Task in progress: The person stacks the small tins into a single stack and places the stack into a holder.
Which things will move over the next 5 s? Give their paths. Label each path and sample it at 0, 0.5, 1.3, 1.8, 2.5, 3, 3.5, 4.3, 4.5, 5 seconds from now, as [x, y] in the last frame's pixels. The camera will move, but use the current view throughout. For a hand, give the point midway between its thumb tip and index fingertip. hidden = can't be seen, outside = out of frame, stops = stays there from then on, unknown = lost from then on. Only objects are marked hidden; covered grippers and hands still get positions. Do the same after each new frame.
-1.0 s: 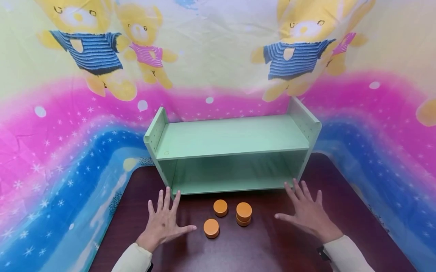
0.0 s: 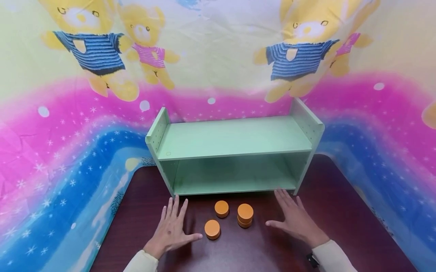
small round orange tin: [213, 229] [213, 229] [213, 229] [213, 229] [213, 229] [213, 229] [212, 228] [212, 224] [213, 221] [213, 217]
left hand: [196, 217] [198, 219] [205, 226] [208, 228] [212, 228] [214, 230] [214, 229] [214, 223] [214, 221] [215, 217]
right hand: [273, 207] [268, 211] [260, 215] [255, 216] [250, 215] stops

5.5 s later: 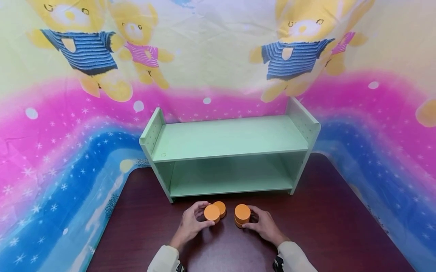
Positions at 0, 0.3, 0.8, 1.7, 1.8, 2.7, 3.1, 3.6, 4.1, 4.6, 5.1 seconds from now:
small round orange tin: [212, 214] [214, 211] [218, 208] [226, 209] [226, 209] [231, 208] [233, 208] [236, 208] [239, 208] [242, 208] [243, 208]
left hand: [214, 214] [216, 211] [220, 209] [227, 209] [228, 209] [233, 208] [235, 209] [237, 208] [240, 207] [243, 208] [244, 208]

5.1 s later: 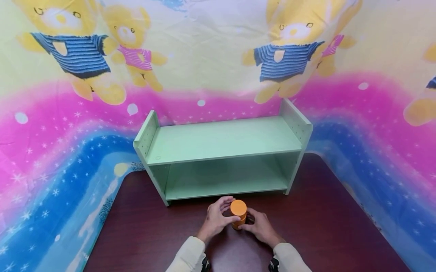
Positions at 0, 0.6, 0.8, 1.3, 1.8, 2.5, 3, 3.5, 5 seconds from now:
left hand: [239, 209] [234, 210] [231, 210] [224, 211] [220, 211] [218, 210] stops

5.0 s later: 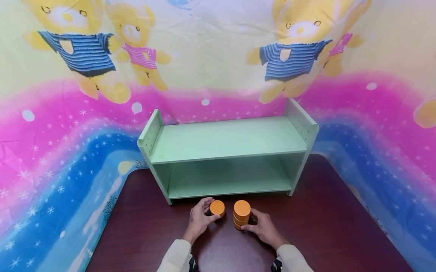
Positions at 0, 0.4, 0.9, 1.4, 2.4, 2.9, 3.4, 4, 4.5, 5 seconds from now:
small round orange tin: [217, 209] [217, 207] [218, 206] [219, 204] [224, 203] [227, 203] [232, 203] [237, 203] [241, 203] [242, 203]
left hand: [219, 208] [218, 207] [219, 205] [220, 204] [225, 202] [228, 202] [233, 203] [239, 203] [242, 203] [243, 204]

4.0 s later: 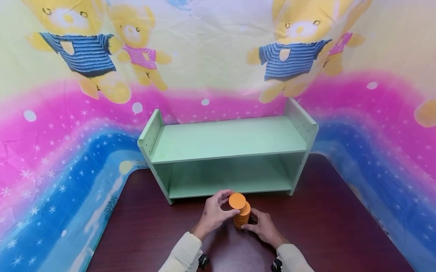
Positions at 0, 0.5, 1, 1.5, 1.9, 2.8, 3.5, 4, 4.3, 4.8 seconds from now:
small round orange tin: [243, 212] [243, 212] [243, 212] [243, 212] [243, 212] [243, 212] [242, 212] [240, 211] [238, 209] [236, 205]
stacked pair of orange tins: [241, 223] [241, 223] [241, 223] [241, 223] [241, 223] [241, 223] [241, 222] [240, 221] [238, 219] [236, 215]
left hand: [239, 203] [242, 203] [243, 204] [236, 212] [234, 215] [239, 221] [241, 221] [239, 220] [238, 217] [234, 214]

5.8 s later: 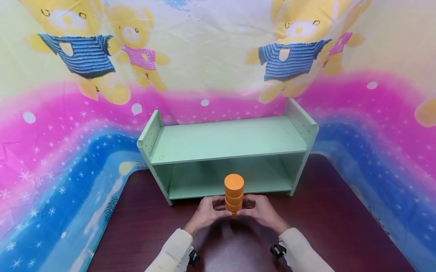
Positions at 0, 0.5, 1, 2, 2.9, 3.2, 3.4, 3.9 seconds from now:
small round orange tin: [234, 196] [231, 191] [227, 183] [225, 164] [224, 145] [223, 137] [224, 137] [223, 132]
small round orange tin: [234, 184] [231, 179] [226, 170] [224, 151] [223, 129] [222, 121] [223, 121] [222, 116]
stacked pair of orange tins: [234, 209] [231, 204] [227, 196] [225, 180] [225, 162] [225, 154] [224, 153] [224, 148]
left hand: [233, 207] [230, 203] [226, 195] [224, 179] [224, 161] [223, 154] [224, 152] [223, 148]
right hand: [239, 208] [236, 203] [232, 195] [230, 179] [230, 161] [230, 154] [230, 153] [229, 148]

